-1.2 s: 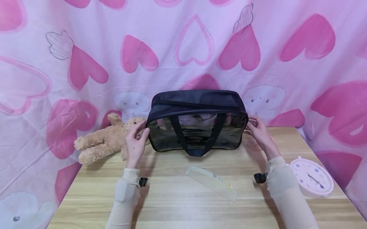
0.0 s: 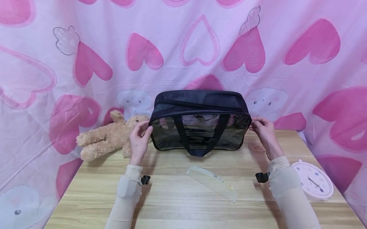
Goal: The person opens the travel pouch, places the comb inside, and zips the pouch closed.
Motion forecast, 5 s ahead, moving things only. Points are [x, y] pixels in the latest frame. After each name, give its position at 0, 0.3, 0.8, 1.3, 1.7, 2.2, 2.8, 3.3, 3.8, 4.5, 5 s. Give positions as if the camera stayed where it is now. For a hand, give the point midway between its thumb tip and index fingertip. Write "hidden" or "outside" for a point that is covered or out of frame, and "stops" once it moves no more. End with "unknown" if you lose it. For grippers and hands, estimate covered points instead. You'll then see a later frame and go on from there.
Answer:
right hand: [254, 120] [255, 119] [257, 116] [257, 115] [256, 113] [253, 110] [248, 105] [241, 101] [233, 97] [219, 96] [205, 95]

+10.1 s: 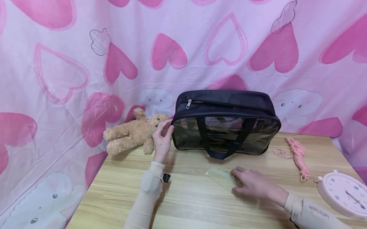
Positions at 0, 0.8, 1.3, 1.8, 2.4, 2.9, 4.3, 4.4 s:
pale translucent comb: [232, 185] [233, 180] [233, 181] [234, 177] [236, 160] [238, 151] [247, 106] [246, 107]
right hand: [233, 184] [240, 185] [240, 180] [241, 175] [246, 161] [250, 149] [263, 102] [262, 102]

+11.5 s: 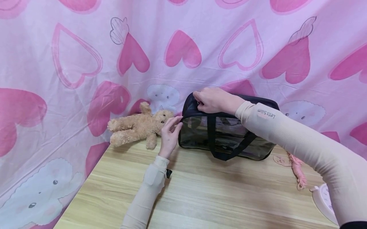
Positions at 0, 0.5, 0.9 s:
right hand: [201, 103] [204, 101] [210, 100]

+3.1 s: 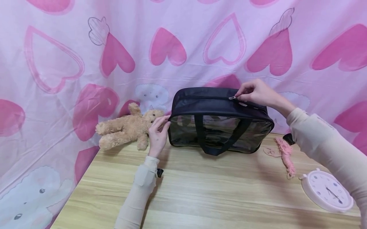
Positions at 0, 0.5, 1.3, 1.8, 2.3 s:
right hand: [239, 97] [255, 100] [274, 108] [277, 112] [280, 121]

